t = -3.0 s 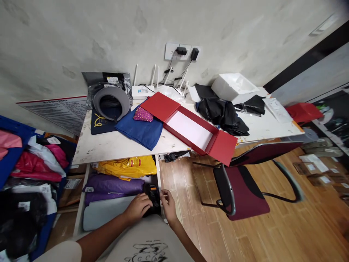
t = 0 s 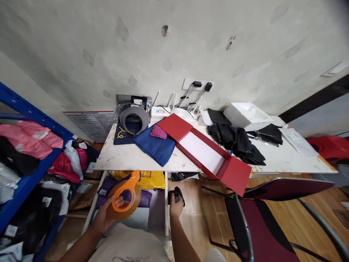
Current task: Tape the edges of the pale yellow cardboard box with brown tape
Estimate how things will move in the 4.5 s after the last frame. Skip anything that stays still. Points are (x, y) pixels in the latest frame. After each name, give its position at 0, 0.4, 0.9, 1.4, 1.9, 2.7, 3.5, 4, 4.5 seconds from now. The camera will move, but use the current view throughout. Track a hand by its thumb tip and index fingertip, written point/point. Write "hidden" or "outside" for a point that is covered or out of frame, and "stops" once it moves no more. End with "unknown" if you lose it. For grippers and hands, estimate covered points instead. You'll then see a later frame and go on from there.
orange and blue dispenser with brown tape: (125, 197) (150, 186) (175, 211) (183, 225) (181, 230) (175, 214) (177, 182) (163, 168) (169, 169)
strip of brown tape: hidden hidden hidden hidden hidden (164, 180) (128, 250) (174, 205) (172, 221)
left hand: (118, 195)/(117, 200) (145, 205)/(144, 188) (173, 191)/(172, 188) (180, 205)/(177, 203) (166, 188)/(163, 189) (157, 161)/(155, 163) (151, 204)/(147, 206) (179, 207)/(178, 201) (182, 214)/(188, 210)
right hand: (173, 191)/(171, 191) (149, 196)/(150, 185) (187, 219)/(176, 207) (190, 242)/(181, 216) (179, 251)/(178, 232) (172, 220)/(173, 216) (175, 178)/(174, 182) (165, 176)/(165, 179) (163, 172)/(167, 178)

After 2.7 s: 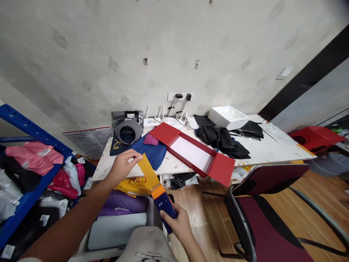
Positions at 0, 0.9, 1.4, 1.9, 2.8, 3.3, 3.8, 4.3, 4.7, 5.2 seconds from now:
orange and blue dispenser with brown tape: (164, 205) (166, 178) (152, 166) (156, 166) (160, 177) (165, 208) (157, 224) (149, 224) (151, 222) (153, 219)
strip of brown tape: (148, 172) (115, 211) (161, 196) (158, 206) (178, 208) (185, 245) hidden hidden hidden hidden
left hand: (142, 157)/(141, 159) (134, 182)/(130, 182) (165, 197)/(164, 192) (165, 199)/(170, 195) (142, 160)/(148, 159) (147, 196)/(155, 179) (142, 199)/(154, 186) (147, 189)/(146, 190) (146, 184)/(146, 187) (149, 181)/(148, 186)
right hand: (162, 211)/(164, 211) (164, 175)/(165, 181) (153, 173)/(154, 176) (151, 169)/(156, 175) (157, 189)/(160, 180) (168, 241)/(162, 204) (167, 233)/(159, 226) (161, 238)/(154, 230) (163, 234)/(155, 228) (162, 232)/(157, 223)

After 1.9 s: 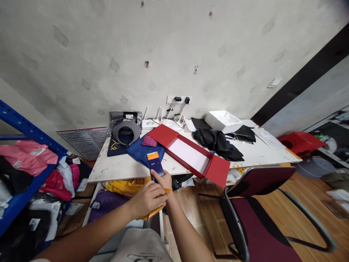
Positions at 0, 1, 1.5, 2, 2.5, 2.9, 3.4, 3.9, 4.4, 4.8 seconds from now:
orange and blue dispenser with brown tape: (155, 167) (160, 178) (166, 208) (160, 223) (152, 223) (154, 221) (155, 218) (158, 213) (156, 198) (158, 204)
strip of brown tape: (158, 206) (177, 208) (185, 243) hidden hidden hidden hidden hidden (186, 234) (184, 235)
left hand: (166, 199)/(170, 195) (143, 161)/(147, 160) (149, 196)/(155, 180) (146, 199)/(157, 186) (150, 189)/(148, 190) (149, 185)/(148, 188) (151, 182)/(150, 187) (146, 178)/(147, 182) (140, 172)/(139, 171) (123, 156)/(122, 154)
right hand: (151, 170)/(155, 176) (158, 190)/(159, 181) (169, 240)/(162, 205) (170, 232)/(161, 225) (164, 237)/(156, 229) (167, 232)/(158, 227) (165, 230)/(159, 222) (156, 259)/(161, 216) (154, 215)/(161, 207) (158, 220)/(164, 214)

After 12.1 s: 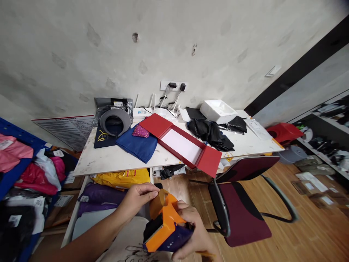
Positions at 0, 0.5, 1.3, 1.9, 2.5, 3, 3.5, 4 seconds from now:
orange and blue dispenser with brown tape: (166, 224) (165, 223) (167, 223) (172, 222) (163, 210) (161, 207) (162, 208) (160, 210)
left hand: (160, 193)/(160, 192) (159, 191)/(158, 191) (159, 191)/(158, 189) (153, 187)/(156, 191) (155, 183)/(157, 185) (150, 181)/(154, 181) (154, 186)/(153, 181) (151, 187)/(154, 184)

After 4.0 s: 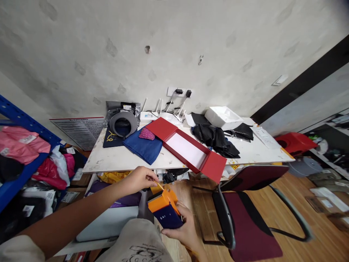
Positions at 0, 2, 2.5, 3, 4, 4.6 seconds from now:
orange and blue dispenser with brown tape: (165, 208) hidden hidden (210, 244) (154, 217) (139, 222)
small black plastic bag: hidden (168, 206) (205, 222) (181, 242) (148, 231) (128, 231)
strip of brown tape: hidden hidden hidden outside outside (162, 246)
left hand: (157, 185)/(159, 183) (171, 206)/(169, 203) (189, 220)/(192, 224) (169, 235)/(175, 243) (144, 234)/(145, 238) (128, 242)/(133, 223)

